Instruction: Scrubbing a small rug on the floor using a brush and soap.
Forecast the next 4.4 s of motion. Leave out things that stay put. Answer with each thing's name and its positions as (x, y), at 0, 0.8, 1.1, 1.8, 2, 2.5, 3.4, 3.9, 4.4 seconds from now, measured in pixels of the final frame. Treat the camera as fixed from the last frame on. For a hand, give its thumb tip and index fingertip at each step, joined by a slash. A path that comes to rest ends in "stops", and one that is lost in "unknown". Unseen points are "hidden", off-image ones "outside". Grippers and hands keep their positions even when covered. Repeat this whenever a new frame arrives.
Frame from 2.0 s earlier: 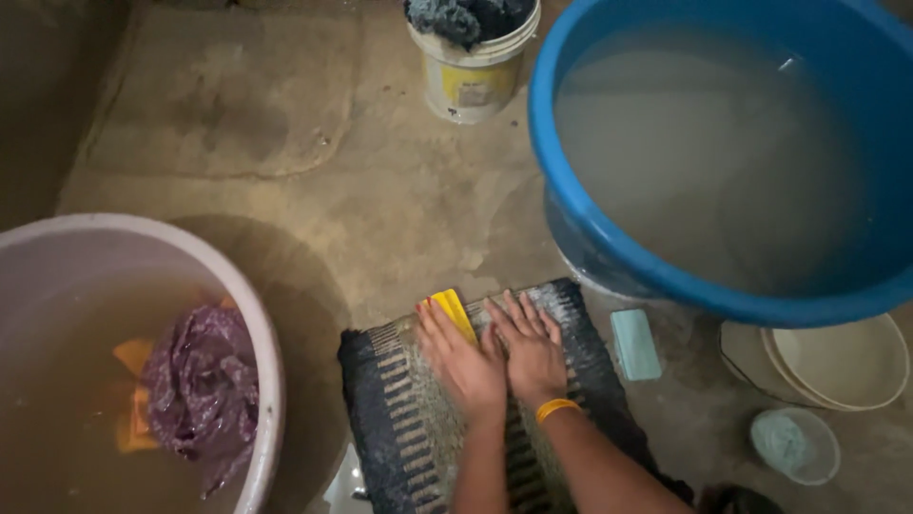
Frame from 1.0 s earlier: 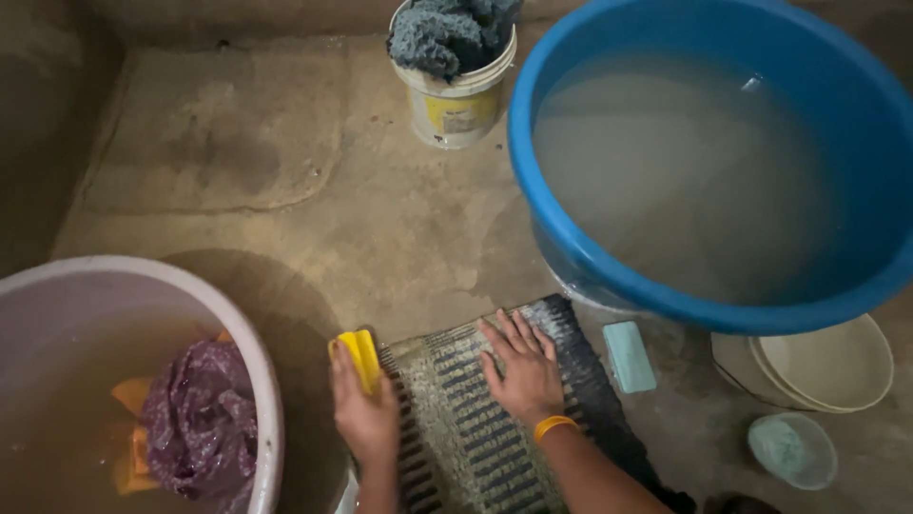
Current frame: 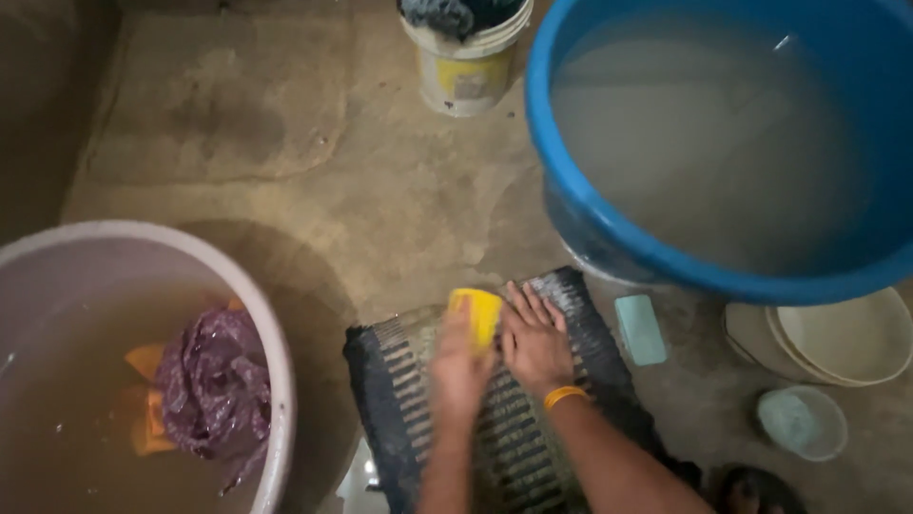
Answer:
yellow scrub brush: (474, 318) (458, 320) (465, 317) (485, 336) (484, 335) (419, 308) (466, 305) (480, 297) (475, 295)
left hand: (491, 352)/(460, 299) (471, 348)/(438, 297) (469, 355)/(465, 300) (492, 363)/(478, 313) (488, 363)/(478, 315) (433, 324)/(403, 280) (434, 319)/(408, 321) (382, 358)/(344, 365) (523, 395)/(429, 314)
right hand: (507, 327)/(499, 296) (510, 324)/(501, 291) (511, 324)/(504, 290) (515, 324)/(511, 285) (515, 322)/(511, 285) (514, 318)/(512, 283) (483, 332)/(508, 298) (495, 327)/(504, 312) (475, 328)/(461, 281)

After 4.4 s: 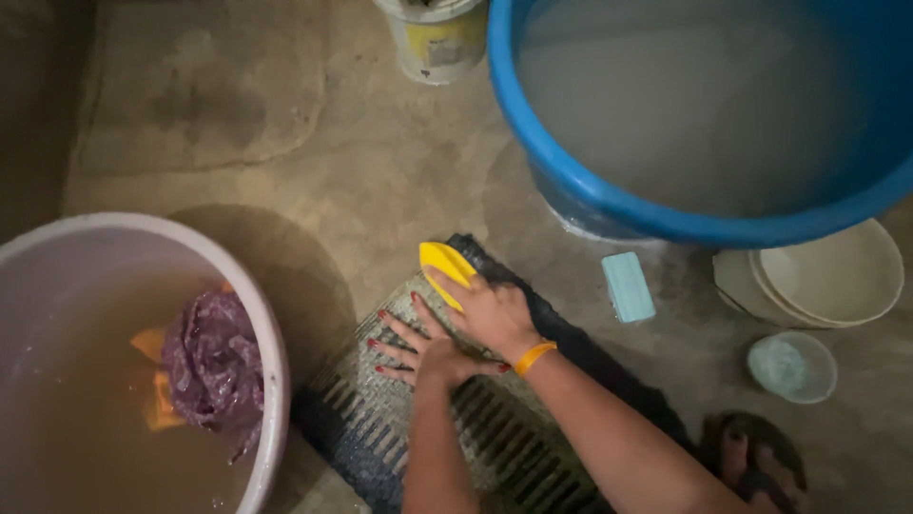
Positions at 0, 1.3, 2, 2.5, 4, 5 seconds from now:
yellow scrub brush: (451, 274) (469, 269) (479, 242) (474, 278) (475, 275) (462, 270)
left hand: (505, 369)/(407, 297) (497, 365)/(399, 292) (500, 361)/(399, 289) (499, 362)/(399, 290) (493, 413)/(404, 323) (487, 410)/(402, 320)
right hand: (454, 307)/(435, 261) (482, 305)/(480, 244) (489, 287)/(490, 230) (491, 311)/(483, 254) (505, 307)/(492, 256) (474, 304)/(460, 239)

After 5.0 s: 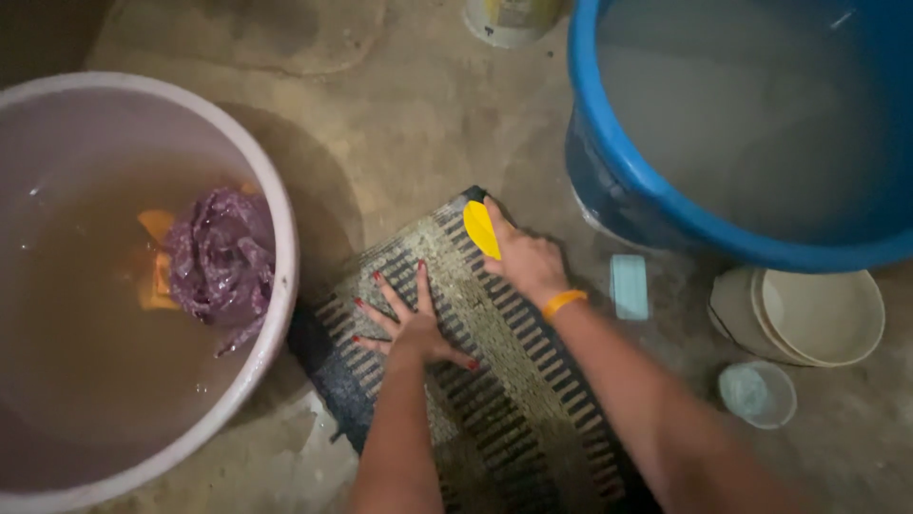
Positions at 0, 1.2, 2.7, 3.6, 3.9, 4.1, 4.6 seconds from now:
yellow scrub brush: (485, 233) (491, 255) (427, 298) (437, 272) (407, 292) (498, 216) (408, 296)
left hand: (477, 367)/(416, 265) (478, 372)/(414, 267) (453, 376)/(364, 287) stops
right hand: (487, 269)/(491, 202) (491, 283)/(501, 224) (428, 330)/(432, 268) (439, 305)/(445, 245) (410, 323)/(401, 258) (490, 248)/(505, 210) (414, 322)/(419, 260)

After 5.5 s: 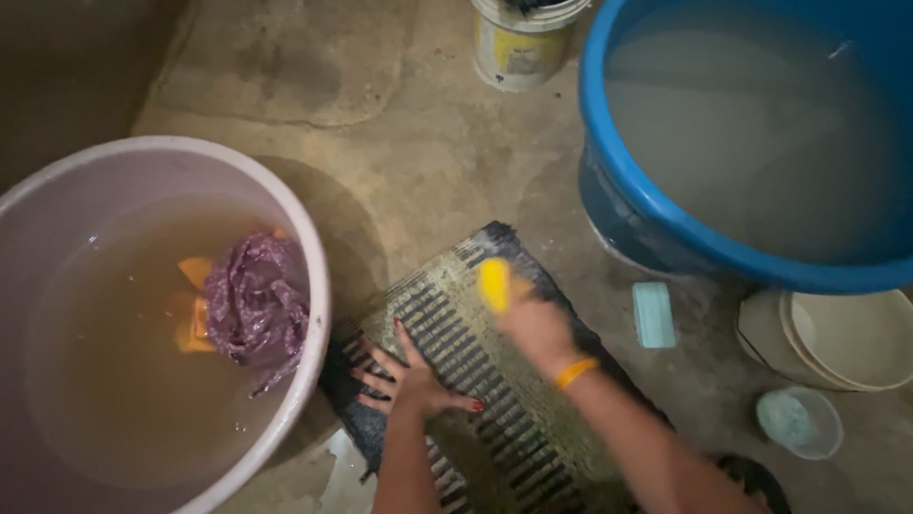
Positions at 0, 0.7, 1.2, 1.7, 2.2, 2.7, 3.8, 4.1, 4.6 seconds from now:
yellow scrub brush: (499, 287) (461, 324) (468, 241) (428, 297) (549, 266) (459, 320) (531, 303) (410, 376) (390, 280)
small striped rug with dark borders: (511, 428) (504, 425) (491, 356) (501, 362) stops
left hand: (479, 407)/(391, 324) (471, 390)/(389, 300) (461, 299)/(409, 219) (464, 370)/(401, 295) (477, 375)/(399, 295) (470, 385)/(396, 315) (483, 432)/(402, 342) (464, 415)/(363, 371) (475, 416)/(361, 378)
right hand: (497, 318)/(517, 264) (465, 355)/(470, 298) (466, 267)/(483, 216) (425, 325)/(434, 267) (535, 295)/(565, 247) (460, 348)/(477, 289) (519, 328)/(547, 279) (427, 396)/(409, 334) (406, 303)/(378, 258)

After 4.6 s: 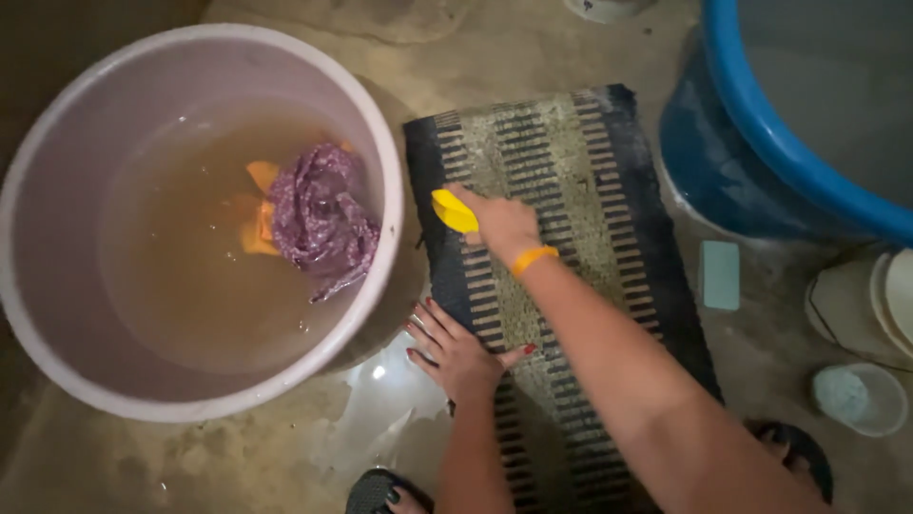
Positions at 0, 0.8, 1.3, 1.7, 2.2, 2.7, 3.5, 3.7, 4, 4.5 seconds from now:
yellow scrub brush: (456, 211) (442, 281) (447, 237) (461, 298) (463, 282) (564, 243) (661, 244) (668, 243) (520, 267) (646, 260)
light blue soap bar: (720, 276) (720, 276) (720, 276) (720, 276) (720, 276) (720, 276) (720, 276) (754, 275) (826, 260) (826, 260)
left hand: (532, 354)/(422, 303) (516, 352)/(424, 299) (530, 356)/(424, 301) (511, 348)/(425, 297) (517, 352)/(426, 298) (533, 355)/(436, 289) (548, 367)/(484, 258) stops
right hand: (470, 236)/(448, 186) (457, 304)/(437, 256) (463, 255)/(445, 204) (475, 316)/(457, 272) (472, 313)/(466, 260) (565, 273)/(583, 224) (646, 274)/(688, 236) (653, 269)/(691, 240) (514, 296)/(538, 233) (624, 282)/(658, 230)

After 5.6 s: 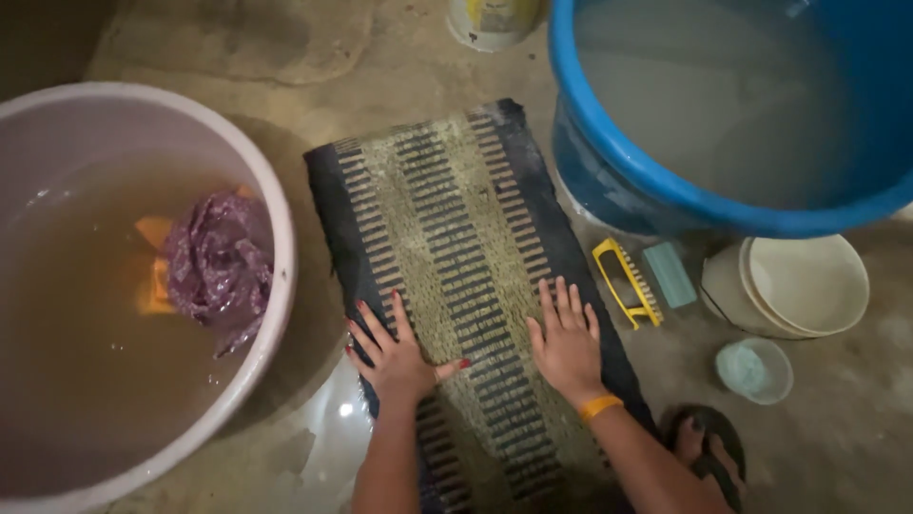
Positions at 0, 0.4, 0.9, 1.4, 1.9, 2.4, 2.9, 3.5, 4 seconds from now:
small striped rug with dark borders: (478, 314) (431, 247) (511, 232) stops
light blue soap bar: (669, 274) (669, 274) (669, 274) (669, 274) (669, 274) (669, 274) (669, 274) (698, 264) (666, 251)
left hand: (468, 367)/(389, 293) (427, 293)/(350, 223) (488, 203)/(474, 180) (599, 145)/(609, 137) (531, 81)/(575, 39) (494, 115)/(510, 116) (475, 178)/(488, 173) (529, 347)/(476, 264) (528, 348)/(475, 263)
right hand: (530, 320)/(544, 281) (488, 248)/(501, 210) (528, 174)/(529, 162) (688, 160)/(684, 156) outside/(621, 28) (679, 104)/(661, 108) (500, 168)/(500, 193) (624, 249)/(633, 240) (637, 256)/(646, 234)

